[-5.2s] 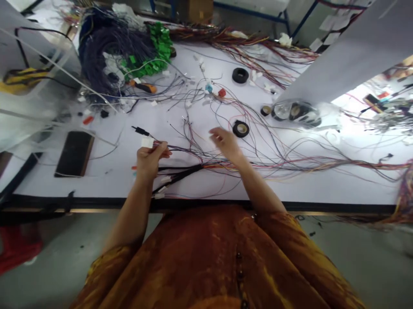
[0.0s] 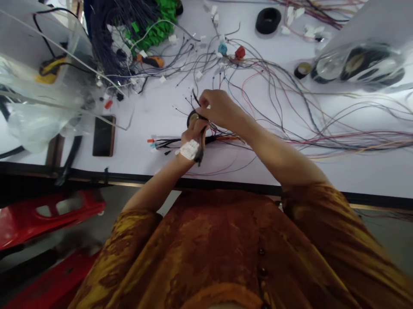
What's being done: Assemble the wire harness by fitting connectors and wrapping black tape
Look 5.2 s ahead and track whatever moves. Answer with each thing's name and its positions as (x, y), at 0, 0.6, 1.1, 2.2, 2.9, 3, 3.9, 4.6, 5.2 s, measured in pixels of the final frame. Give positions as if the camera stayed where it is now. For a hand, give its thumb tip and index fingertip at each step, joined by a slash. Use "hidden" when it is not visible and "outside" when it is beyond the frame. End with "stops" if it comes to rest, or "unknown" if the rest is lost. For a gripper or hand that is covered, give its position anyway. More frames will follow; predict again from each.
wire harness with black-taped branches and connectors: (212, 135) (210, 132) (209, 137) (217, 148) (214, 142) (210, 144) (203, 143) (211, 142) (211, 141)
black tape roll with tan core: (196, 118) (210, 104) (216, 125) (228, 136) (324, 102) stops
light blue plastic connector: (223, 49) (223, 49) (223, 49) (223, 49) (223, 49) (223, 49) (223, 49) (223, 49) (242, 27)
left hand: (206, 126)/(209, 126) (202, 124)/(203, 125) (206, 120)/(205, 120) (215, 132)/(210, 131) (207, 127)/(201, 127) (204, 126)/(198, 127) (190, 129)/(192, 130) (196, 119)/(195, 124) (195, 118)/(194, 124)
right hand: (199, 109)/(200, 109) (207, 103)/(199, 89) (212, 126)/(210, 121) (217, 134)/(217, 139) (229, 120)/(228, 118) (209, 134)/(207, 131) (205, 135)/(203, 124) (242, 46)/(239, 48) (260, 33)/(254, 35)

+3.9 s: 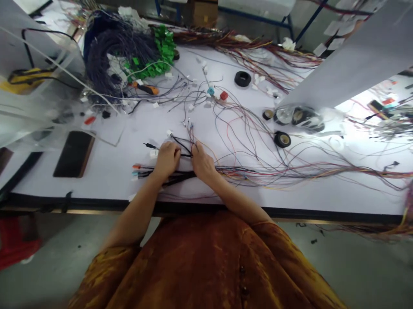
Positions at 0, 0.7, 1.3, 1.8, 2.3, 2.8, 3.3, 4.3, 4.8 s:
wire harness with black-taped branches and connectors: (190, 166) (199, 165) (199, 164) (200, 165) (200, 165) (199, 167) (199, 166) (197, 166) (195, 164)
light blue plastic connector: (211, 91) (211, 91) (225, 80) (179, 140) (173, 137) stops
left hand: (178, 152)/(180, 153) (185, 144)/(184, 148) (185, 143)/(183, 148) (182, 135)/(183, 135) (177, 134)/(178, 133) (161, 123)/(170, 139) (168, 129)/(173, 140) (178, 139)/(182, 141) (166, 128)/(174, 132)
right hand: (193, 158)/(191, 148) (225, 92)/(222, 93) (237, 86)/(234, 87) (196, 144)/(194, 145) (210, 132)/(208, 130) (197, 145)/(198, 151) (192, 144)/(192, 145) (196, 128)/(200, 135) (179, 138)/(183, 141)

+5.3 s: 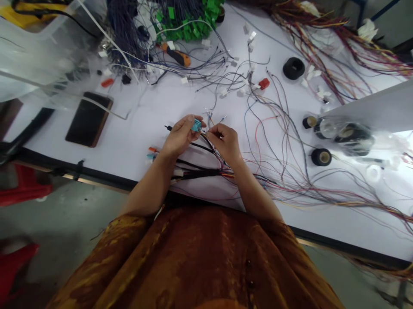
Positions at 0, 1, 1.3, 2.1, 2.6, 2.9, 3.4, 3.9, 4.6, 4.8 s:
light blue plastic connector: (196, 125) (204, 130) (205, 131) (207, 133) (192, 131) (192, 133) (208, 149) (208, 151) (208, 147) (206, 143)
left hand: (195, 112)/(201, 120) (206, 121)/(207, 126) (207, 121)/(207, 128) (209, 125)/(209, 130) (194, 115)/(197, 128) (196, 121)/(196, 130) (220, 150)/(222, 150) (218, 156)/(218, 155) (217, 149)/(216, 144) (213, 145)/(210, 137)
right hand: (207, 133)/(210, 138) (208, 132)/(211, 140) (210, 132)/(211, 139) (210, 133)/(211, 140) (226, 133)/(225, 138) (222, 151)/(221, 152) (232, 151)/(233, 148) (229, 159)/(228, 154) (239, 141)/(237, 137) (226, 147)/(225, 150)

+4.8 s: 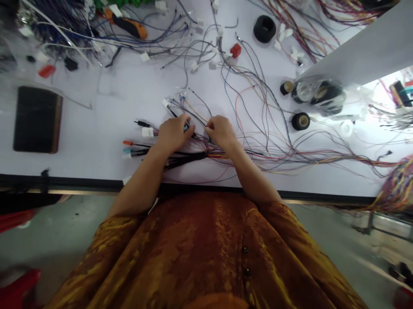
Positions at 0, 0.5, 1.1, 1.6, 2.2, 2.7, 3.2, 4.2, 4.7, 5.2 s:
light blue plastic connector: (187, 126) (183, 124) (183, 124) (173, 118) (168, 107) (170, 107) (174, 108) (169, 107) (169, 107) (174, 109)
left hand: (194, 126)/(190, 120) (190, 123)/(187, 118) (190, 123)/(186, 118) (173, 96)/(183, 111) (160, 90)/(172, 96) (162, 88)/(174, 98) (169, 93)/(178, 101) (155, 85)/(171, 98) (161, 87)/(172, 98) (169, 91)/(178, 101)
right hand: (208, 127)/(207, 130) (213, 125)/(214, 125) (216, 126)/(221, 127) (216, 84)/(218, 98) (184, 107)/(187, 113) (184, 110)/(187, 117) (180, 108)/(182, 119) (185, 109)/(187, 116) (185, 115)/(188, 123) (181, 112)/(184, 120)

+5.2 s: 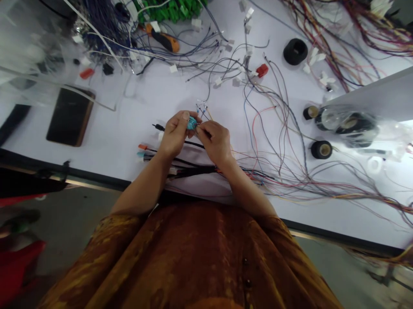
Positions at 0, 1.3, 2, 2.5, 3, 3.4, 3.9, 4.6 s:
light blue plastic connector: (192, 124) (188, 126) (187, 129) (188, 128) (183, 122) (183, 122) (186, 124) (180, 123)
left hand: (190, 107)/(196, 116) (186, 108)/(194, 121) (195, 116)/(194, 126) (190, 117)/(192, 124) (177, 101)/(187, 116) (178, 99)/(191, 114) (184, 105)/(193, 120) (170, 99)/(182, 117)
right hand: (198, 128)/(199, 135) (214, 146)/(215, 149) (221, 155)/(217, 157) (204, 152)/(198, 154) (210, 121)/(206, 112) (197, 127)/(199, 132) (195, 127)/(197, 134) (224, 127)/(224, 133)

